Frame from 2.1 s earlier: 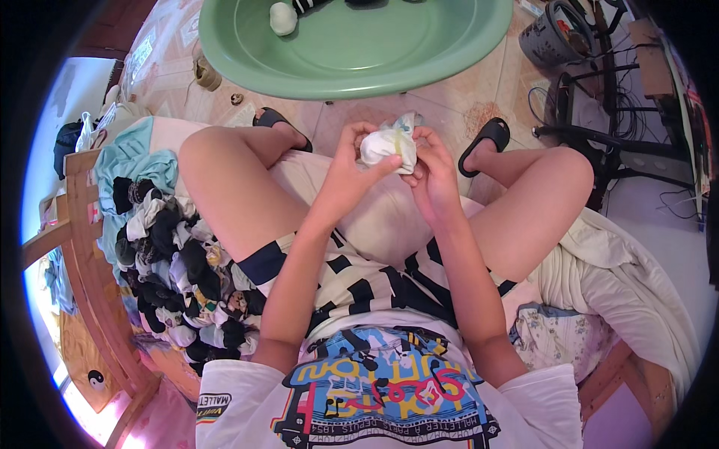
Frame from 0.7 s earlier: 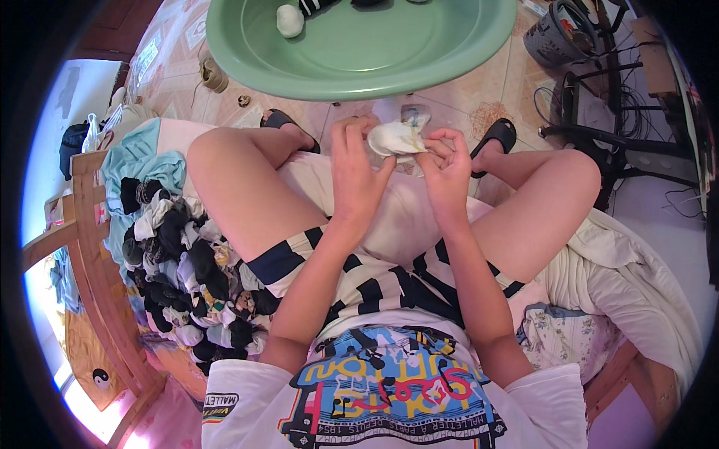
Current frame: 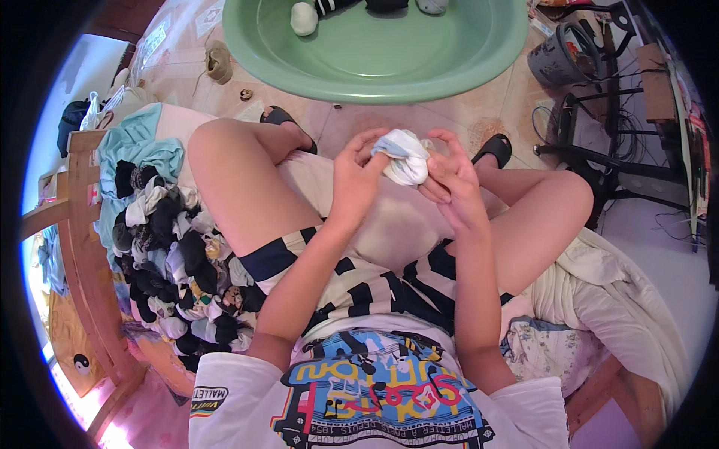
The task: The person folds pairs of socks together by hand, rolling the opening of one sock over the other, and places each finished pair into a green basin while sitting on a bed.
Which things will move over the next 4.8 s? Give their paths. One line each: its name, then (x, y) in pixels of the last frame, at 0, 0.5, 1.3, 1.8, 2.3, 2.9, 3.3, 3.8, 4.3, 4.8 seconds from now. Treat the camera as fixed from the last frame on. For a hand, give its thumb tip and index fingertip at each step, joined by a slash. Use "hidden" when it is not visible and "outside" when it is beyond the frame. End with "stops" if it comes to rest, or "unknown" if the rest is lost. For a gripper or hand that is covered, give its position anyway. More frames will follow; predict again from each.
white and light blue sock pair: (401, 156) (408, 160) (394, 152) (398, 154) (398, 152) (405, 153) (407, 147) (412, 147) (424, 165) (415, 161)
left hand: (391, 152)/(391, 133) (380, 148)/(401, 140) (387, 149)/(381, 136) (406, 163)/(389, 136) (404, 164)/(386, 131) (401, 164)/(395, 145) (398, 148)/(389, 125) (392, 140)/(401, 134) (416, 153)/(421, 141) (415, 179)/(410, 139)
right hand: (433, 160)/(433, 136) (445, 145)/(435, 140) (401, 161)/(408, 138) (410, 166)/(409, 147) (411, 160)/(415, 143) (411, 165)/(413, 149) (430, 155)/(418, 144) (441, 140)/(426, 141) stops

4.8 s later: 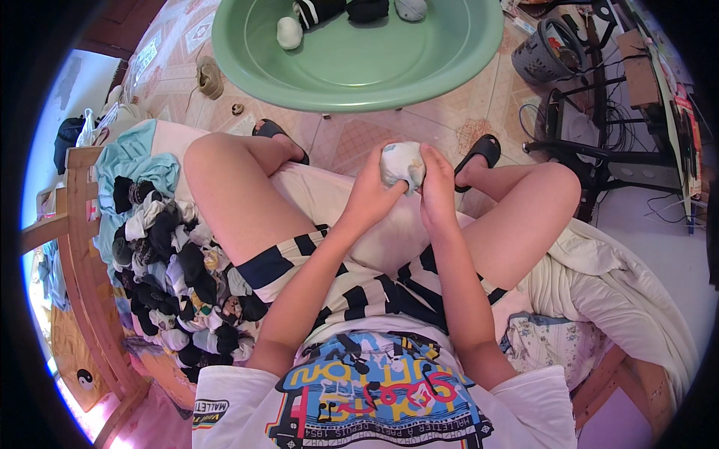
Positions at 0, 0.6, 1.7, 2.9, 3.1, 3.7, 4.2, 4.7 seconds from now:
white and light blue sock pair: (402, 165) (388, 156) (382, 161) (421, 188) (417, 181) (408, 177) (388, 173) (392, 154)
left hand: (403, 182)/(396, 143) (392, 168)/(376, 134) (354, 147)/(372, 139) (399, 182)/(426, 170) (398, 184)/(416, 152) (405, 187)/(404, 164) (391, 169)/(392, 159) (389, 157)/(383, 147)
right hand: (428, 145)/(412, 149) (403, 162)/(406, 152) (405, 168)/(395, 164) (441, 171)/(432, 181) (442, 169)/(433, 172) (417, 179)/(410, 163) (404, 176)/(402, 167) (404, 152)/(395, 145)

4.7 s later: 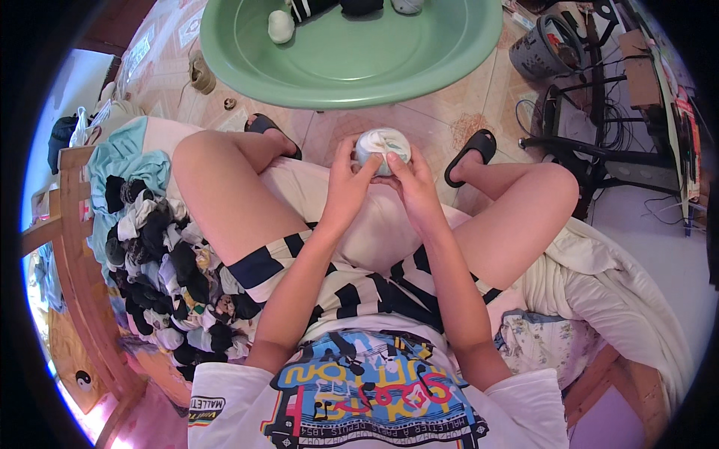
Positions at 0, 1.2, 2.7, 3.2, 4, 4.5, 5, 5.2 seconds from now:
white and light blue sock pair: (383, 150) (382, 167) (397, 177) (386, 173) (408, 170) (397, 177) (395, 171) (389, 168)
left hand: (380, 154)/(374, 143) (376, 162)/(369, 149) (390, 173)/(388, 171) (380, 168)/(373, 157) (391, 162)/(397, 151) (398, 177)/(394, 156) (394, 174)/(389, 158) (386, 170)/(384, 156)
right hand: (396, 149)/(387, 142) (389, 171)/(387, 159) (400, 175)/(391, 158) (393, 183)/(383, 166) (412, 162)/(403, 139) (396, 174)/(400, 155) stops

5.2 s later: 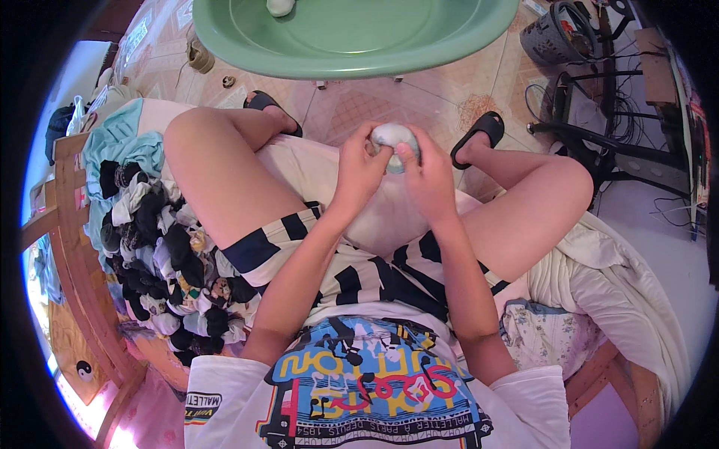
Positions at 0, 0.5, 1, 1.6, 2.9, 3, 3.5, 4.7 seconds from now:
white and light blue sock pair: (395, 145) (409, 141) (412, 150) (405, 143) (399, 148) (398, 148) (382, 145) (374, 208)
left hand: (392, 147)/(391, 133) (399, 141)/(399, 131) (406, 148)/(410, 137) (398, 138)/(402, 121) (390, 151)/(391, 138) (388, 149)/(390, 135) (379, 143)/(378, 123) (352, 232)/(357, 185)
right hand: (405, 145)/(407, 130) (414, 136)/(418, 121) (417, 144)/(418, 131) (406, 144)/(416, 124) (401, 148)/(402, 133) (401, 148)/(402, 132) (391, 161)/(395, 131) (386, 245)/(393, 187)

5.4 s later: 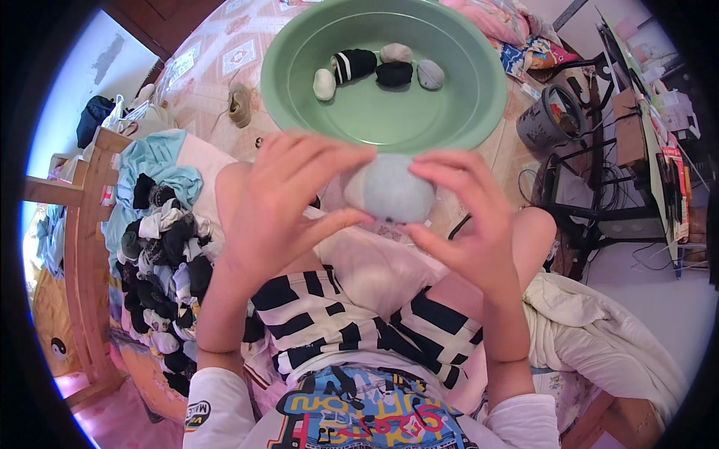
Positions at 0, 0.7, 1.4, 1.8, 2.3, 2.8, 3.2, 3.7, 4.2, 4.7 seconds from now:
white and light blue sock pair: (390, 189) (367, 54) (363, 89) (354, 91) stops
left hand: (355, 221)/(362, 160) (357, 64)/(349, 45) (350, 96)/(351, 83) (343, 99)/(345, 82) (351, 160)/(347, 121) (328, 255)/(317, 214) (250, 290)/(226, 256) (206, 343)/(180, 324) (169, 310)/(153, 302) (167, 264)/(143, 249)
right hand: (411, 226)/(419, 173) (384, 65)/(394, 42) (372, 97)/(372, 85) (363, 95)/(366, 83) (407, 126)/(416, 109) (388, 211)/(399, 184) (276, 258)/(271, 234) (190, 321)/(179, 302) (178, 301)/(167, 285) (171, 256)/(151, 236)

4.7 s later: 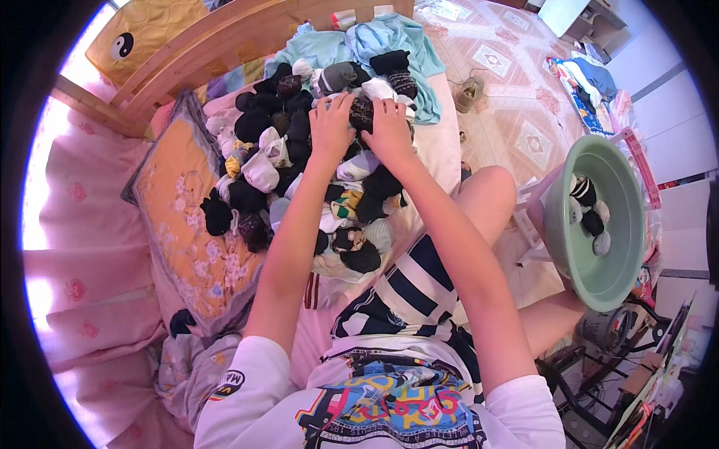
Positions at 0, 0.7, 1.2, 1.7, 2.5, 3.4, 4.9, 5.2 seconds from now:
brown sock with patterned cuff: (362, 113) (380, 122) (467, 178) (541, 253) (532, 280) (526, 281) (515, 269) (507, 257)
brown sock with patterned cuff: hidden hidden hidden hidden hidden (543, 285) (519, 282) (532, 284)
left hand: (350, 129)/(353, 96) (368, 137)/(369, 104) (441, 196)/(457, 157) (502, 261)/(538, 215) (524, 285)/(531, 267) (525, 259)/(531, 261) (525, 243)/(530, 250) (511, 233)/(516, 240)
right hand: (367, 132)/(378, 101) (381, 141)/(391, 109) (466, 206)/(487, 164) (530, 282)/(565, 247) (525, 294)/(536, 284) (546, 288)/(539, 275) (526, 281)/(523, 271) (549, 302)/(550, 295)

